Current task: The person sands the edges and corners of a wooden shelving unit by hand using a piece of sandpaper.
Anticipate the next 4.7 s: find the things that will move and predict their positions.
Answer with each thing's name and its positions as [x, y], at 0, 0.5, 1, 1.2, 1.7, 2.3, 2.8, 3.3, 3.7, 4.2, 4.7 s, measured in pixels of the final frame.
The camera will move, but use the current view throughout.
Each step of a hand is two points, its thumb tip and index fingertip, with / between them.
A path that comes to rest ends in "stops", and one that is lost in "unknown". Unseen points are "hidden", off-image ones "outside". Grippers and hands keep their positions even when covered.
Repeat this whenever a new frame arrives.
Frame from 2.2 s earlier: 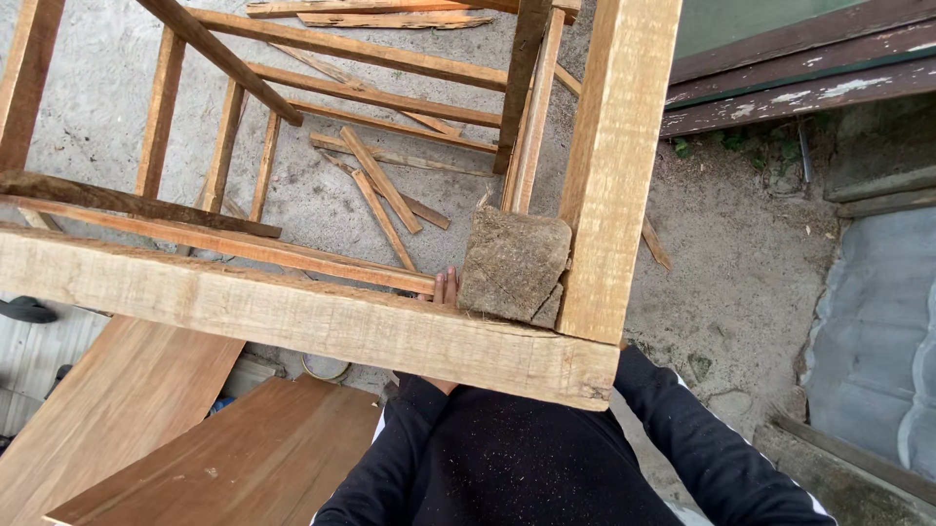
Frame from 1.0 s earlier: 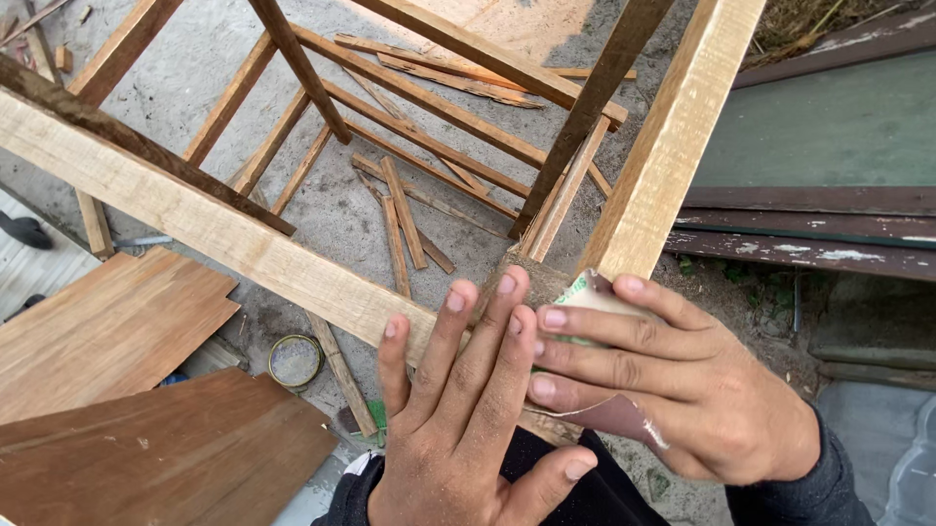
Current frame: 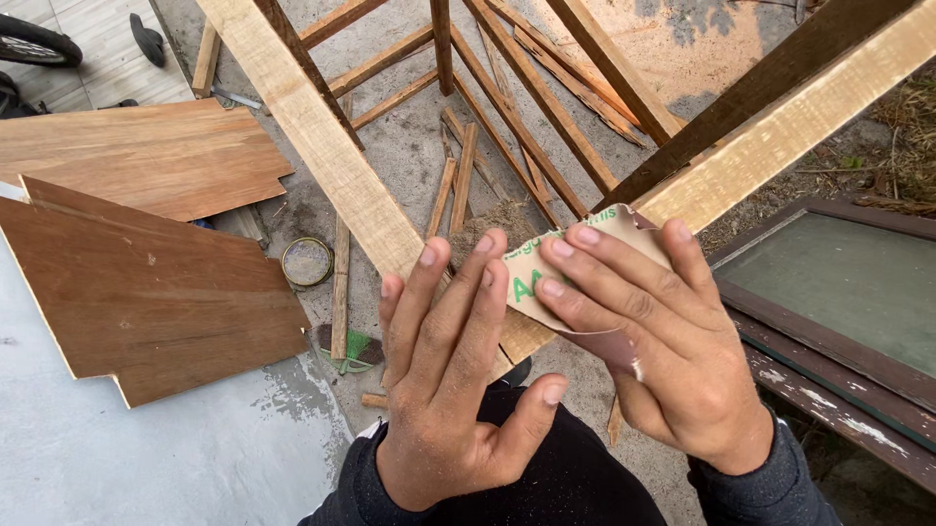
piece of sandpaper: [592, 285] [614, 235] [739, 185] [759, 204] [796, 213] [729, 224] [816, 185] outside [927, 145] outside outside
left hand: [553, 368]/[493, 264] [562, 342]/[526, 257] [674, 313]/[609, 247] [678, 308]/[623, 250] [668, 332]/[645, 256] [661, 315]/[638, 235] [750, 287]/[719, 208] [863, 254]/[851, 172] [856, 259]/[848, 169] [862, 241]/[837, 169] [883, 191]/[789, 156]
right hand: [595, 312]/[554, 270] [615, 289]/[572, 252] [724, 248]/[694, 204] [730, 285]/[708, 205] [743, 264]/[729, 202] [690, 285]/[672, 233] [778, 249]/[762, 193] [886, 210]/[891, 152] [867, 209]/[871, 155] [907, 172]/[903, 124] outside/[923, 108]

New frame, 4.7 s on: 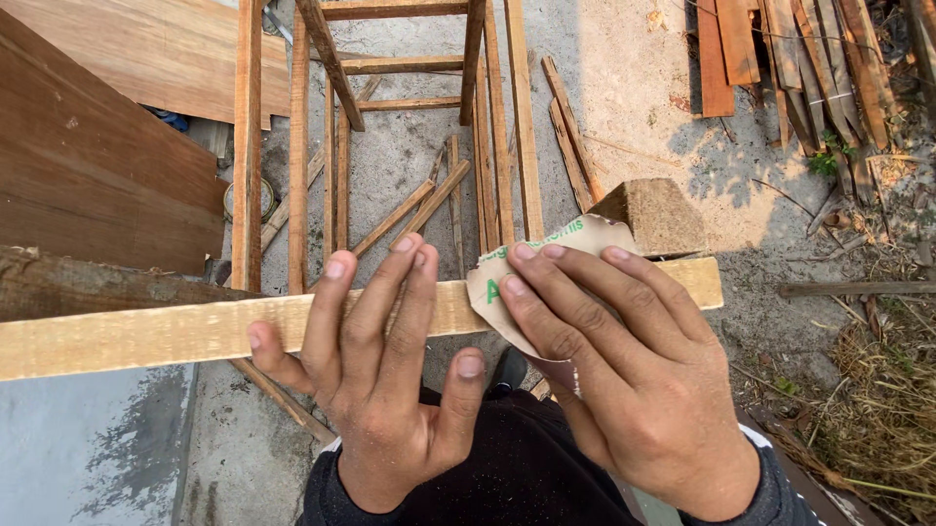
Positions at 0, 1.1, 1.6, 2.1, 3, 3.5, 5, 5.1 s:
piece of sandpaper: [551, 289] [648, 237] [674, 231] [752, 266] [710, 287] [619, 309] [334, 282] [332, 296]
left hand: [467, 343]/[428, 261] [459, 312]/[445, 243] [587, 311]/[548, 244] [646, 310]/[582, 240] [516, 382]/[516, 287] [484, 393]/[487, 290] [144, 362]/[171, 268] [125, 358]/[161, 268]
right hand: [544, 349]/[511, 276] [644, 297]/[574, 226] [681, 289]/[605, 241] [801, 355]/[704, 297] [653, 315]/[652, 243] [549, 337]/[545, 269] [311, 294]/[309, 234] [291, 318]/[292, 251]

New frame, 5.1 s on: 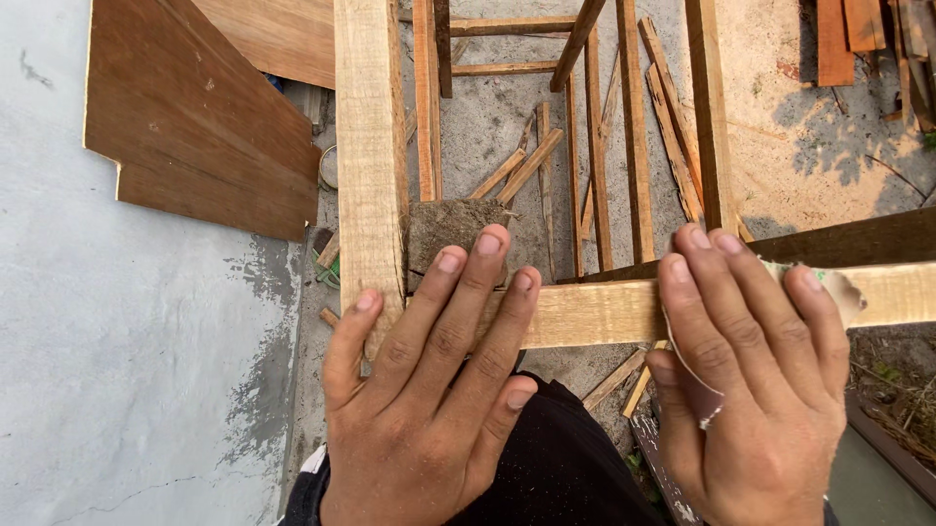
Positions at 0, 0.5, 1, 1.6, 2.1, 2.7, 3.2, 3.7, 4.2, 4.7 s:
piece of sandpaper: [753, 316] [724, 327] [537, 196] [481, 283] [447, 285] [396, 283] [376, 289] [367, 220] [346, 208] [344, 164]
left hand: [534, 383]/[526, 282] [533, 380]/[537, 290] [303, 317]/[385, 255] [321, 200]/[401, 204] [322, 84]/[411, 117] [345, 104]/[427, 138] [323, 114]/[412, 144] outside/[351, 14] outside/[282, 35] [333, 18]/[427, 54]
right hand: [657, 334]/[676, 263] [616, 346]/[638, 276] [463, 210]/[487, 153] [393, 283]/[442, 256] [369, 257]/[408, 229] [343, 222]/[415, 219] [330, 233]/[399, 224] [340, 193]/[393, 189] [339, 183]/[391, 195] [326, 112]/[394, 134]

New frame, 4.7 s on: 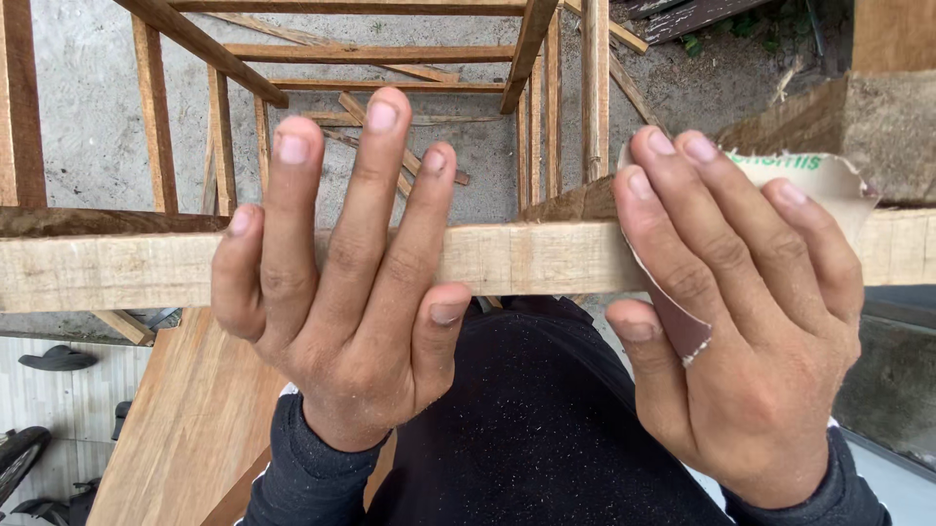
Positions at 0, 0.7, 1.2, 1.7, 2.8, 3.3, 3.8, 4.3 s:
piece of sandpaper: [739, 231] [604, 235] [572, 250] [601, 271] [417, 276] [473, 278] [507, 278] [484, 252]
left hand: [458, 277]/[452, 146] [483, 300]/[494, 201] [439, 327]/[444, 234] [356, 326]/[364, 235] [297, 328]/[298, 241] [302, 319]/[321, 236] [288, 319]/[308, 225] [306, 302]/[311, 210]
right hand: [602, 285]/[624, 176] [512, 286]/[530, 202] [495, 296]/[501, 204] [507, 303]/[517, 223] [351, 307]/[337, 227] [409, 307]/[389, 230] [432, 317]/[418, 239] [410, 290]/[411, 208]

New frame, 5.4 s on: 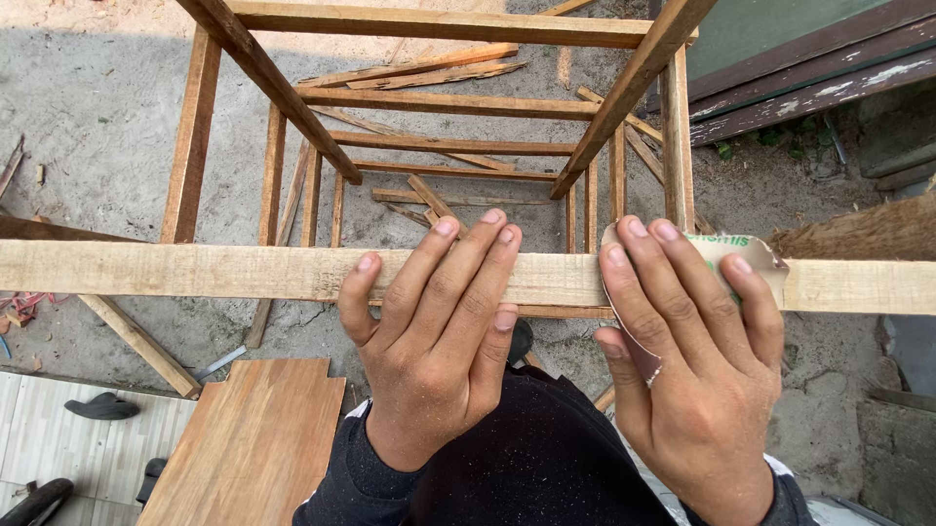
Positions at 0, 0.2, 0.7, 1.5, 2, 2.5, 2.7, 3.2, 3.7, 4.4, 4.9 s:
piece of sandpaper: [687, 289] [712, 292] [685, 286] [654, 276] [649, 284] [652, 283] [653, 281] [656, 278] [644, 274] [655, 272] [657, 266]
left hand: [514, 304]/[514, 241] [523, 306]/[528, 238] [565, 295]/[563, 231] [544, 307]/[552, 237] [536, 312]/[551, 247] [534, 307]/[554, 245] [533, 307]/[555, 245] [528, 310]/[550, 253] [533, 312]/[551, 253] [523, 308]/[558, 242] [523, 316]/[564, 242]
right hand: [603, 324]/[612, 256] [628, 323]/[637, 261] [652, 306]/[666, 242] [582, 308]/[585, 248] [575, 326]/[573, 258] [575, 325]/[580, 258] [573, 324]/[576, 257] [589, 319]/[584, 244] [560, 311]/[568, 235] [560, 308]/[591, 221] [585, 294]/[601, 220]

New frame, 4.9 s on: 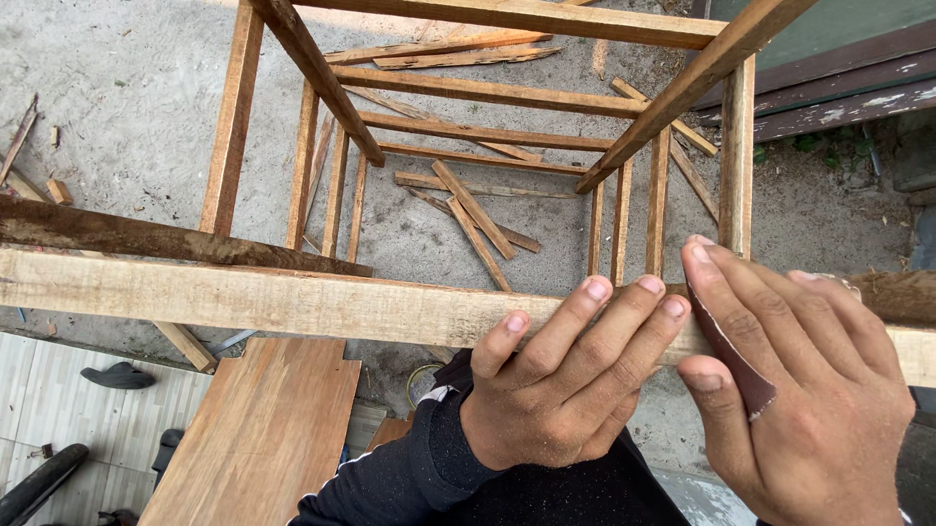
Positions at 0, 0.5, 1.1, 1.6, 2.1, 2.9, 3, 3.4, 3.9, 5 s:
piece of sandpaper: [771, 330] [787, 342] [795, 361] [759, 354] [639, 344] [579, 357] [550, 350] [618, 377] [565, 373] [484, 345]
left hand: [618, 372]/[671, 299] [637, 376]/[689, 306] [673, 376]/[681, 288] [692, 387]/[688, 305] [525, 421]/[541, 340] [344, 371]/[387, 285] [340, 368]/[385, 286] [346, 379]/[389, 300] [356, 382]/[385, 304] [341, 363]/[367, 289]
right hand: [685, 351]/[699, 268] [687, 364]/[706, 272] [684, 372]/[720, 279] [681, 363]/[711, 280] [593, 357]/[618, 273] [479, 400]/[519, 287] [442, 399]/[488, 283] [507, 419]/[534, 307] [451, 429]/[474, 305] [414, 390]/[426, 275]

